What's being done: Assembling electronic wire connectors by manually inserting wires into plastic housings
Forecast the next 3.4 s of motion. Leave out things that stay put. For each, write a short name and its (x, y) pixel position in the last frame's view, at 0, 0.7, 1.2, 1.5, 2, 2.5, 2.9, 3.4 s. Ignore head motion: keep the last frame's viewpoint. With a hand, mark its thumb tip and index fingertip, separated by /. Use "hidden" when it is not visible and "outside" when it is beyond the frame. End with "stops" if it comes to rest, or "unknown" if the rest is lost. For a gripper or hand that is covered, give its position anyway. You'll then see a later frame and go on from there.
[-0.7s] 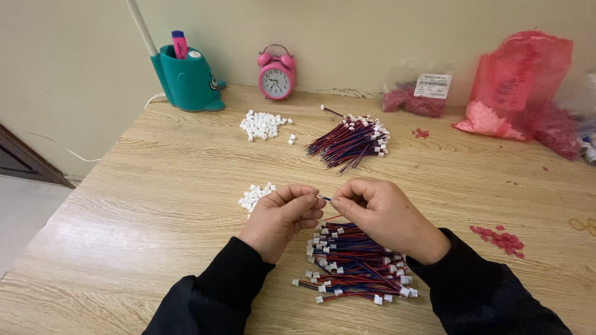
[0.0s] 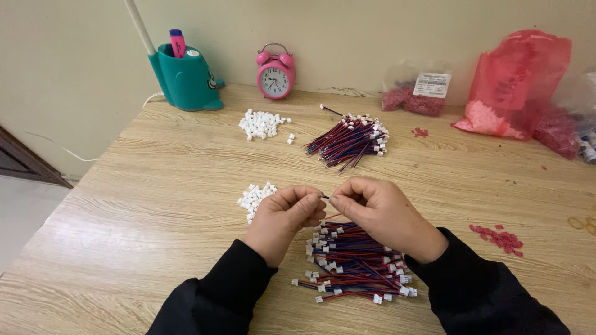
small white plastic connector housing: (320, 195) (317, 199) (319, 200) (319, 200) (322, 202) (319, 201) (319, 197) (308, 193)
left hand: (317, 196)/(321, 195) (310, 195)/(318, 193) (313, 197)/(320, 193) (316, 198)/(321, 193) (318, 201)/(323, 198) (315, 199)/(320, 196) (314, 198)/(319, 195) (304, 191)/(309, 189)
right hand: (336, 201)/(333, 206) (335, 203)/(335, 210) (336, 204)/(336, 210) (333, 205)/(335, 210) (331, 203)/(331, 210) (330, 202)/(329, 207) (328, 198)/(324, 204) (325, 208)/(323, 208)

